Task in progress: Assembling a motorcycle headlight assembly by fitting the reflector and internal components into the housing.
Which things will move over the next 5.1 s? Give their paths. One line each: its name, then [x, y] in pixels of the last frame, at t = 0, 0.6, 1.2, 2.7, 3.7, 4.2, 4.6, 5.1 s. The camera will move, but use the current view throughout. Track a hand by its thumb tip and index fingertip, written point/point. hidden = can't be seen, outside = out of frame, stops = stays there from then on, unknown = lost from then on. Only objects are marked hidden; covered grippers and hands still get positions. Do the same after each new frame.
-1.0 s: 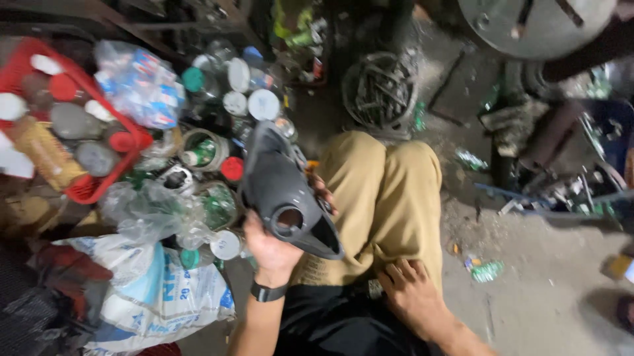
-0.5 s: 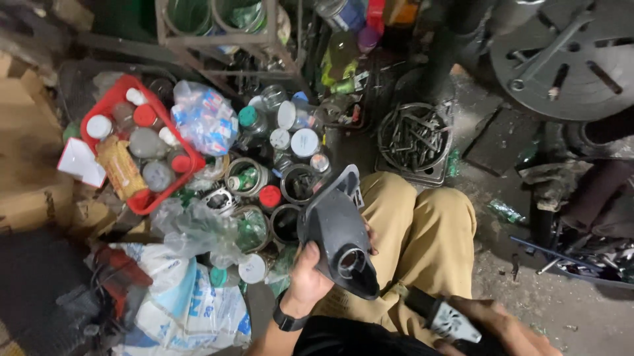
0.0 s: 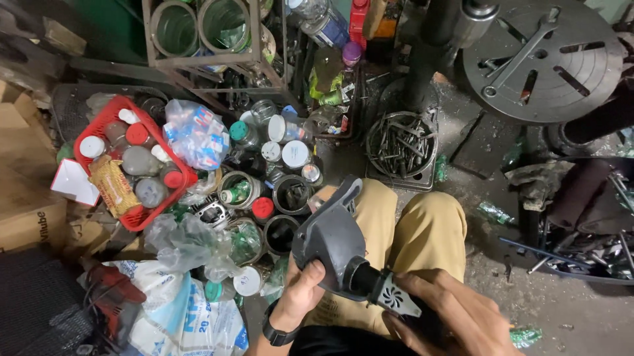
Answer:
gray plastic headlight reflector housing: [332, 240] [331, 240] [339, 243] [343, 243] [284, 223] [287, 222] [312, 223] [289, 230]
black and white rotary tool: [398, 298] [390, 287] [398, 292] [401, 285] [418, 282] hidden hidden hidden
left hand: [316, 266]/[318, 229] [323, 262]/[325, 232] [349, 273]/[344, 240] [355, 268]/[349, 238] [263, 242]/[296, 207] [247, 225]/[313, 205] [278, 230]/[329, 200] [253, 245]/[304, 200]
right hand: [392, 305]/[407, 270] [402, 315]/[387, 270] [400, 321]/[392, 277] [398, 305]/[394, 268] [408, 302]/[421, 265] unknown

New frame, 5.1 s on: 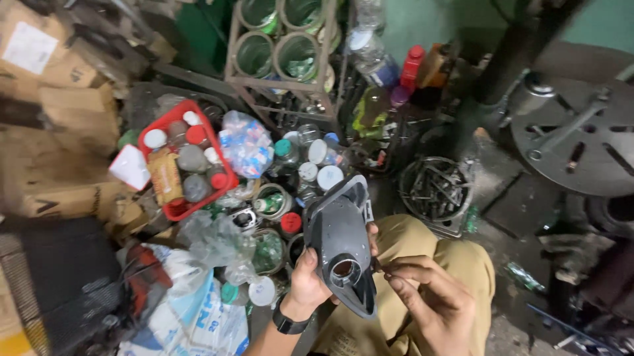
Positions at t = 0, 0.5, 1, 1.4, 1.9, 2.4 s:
gray plastic headlight reflector housing: [342, 243] [356, 255] [400, 266] [369, 224] [343, 220] [361, 216]
left hand: [310, 250]/[358, 219] [321, 244]/[363, 228] [396, 231]/[416, 246] [367, 276]/[339, 199] [345, 262]/[304, 204] [359, 258]/[324, 197]
right hand: [393, 283]/[392, 276] [391, 257]/[394, 224] [443, 261]/[429, 213] [419, 218]/[414, 187] [392, 223]/[387, 183] [407, 222]/[406, 185]

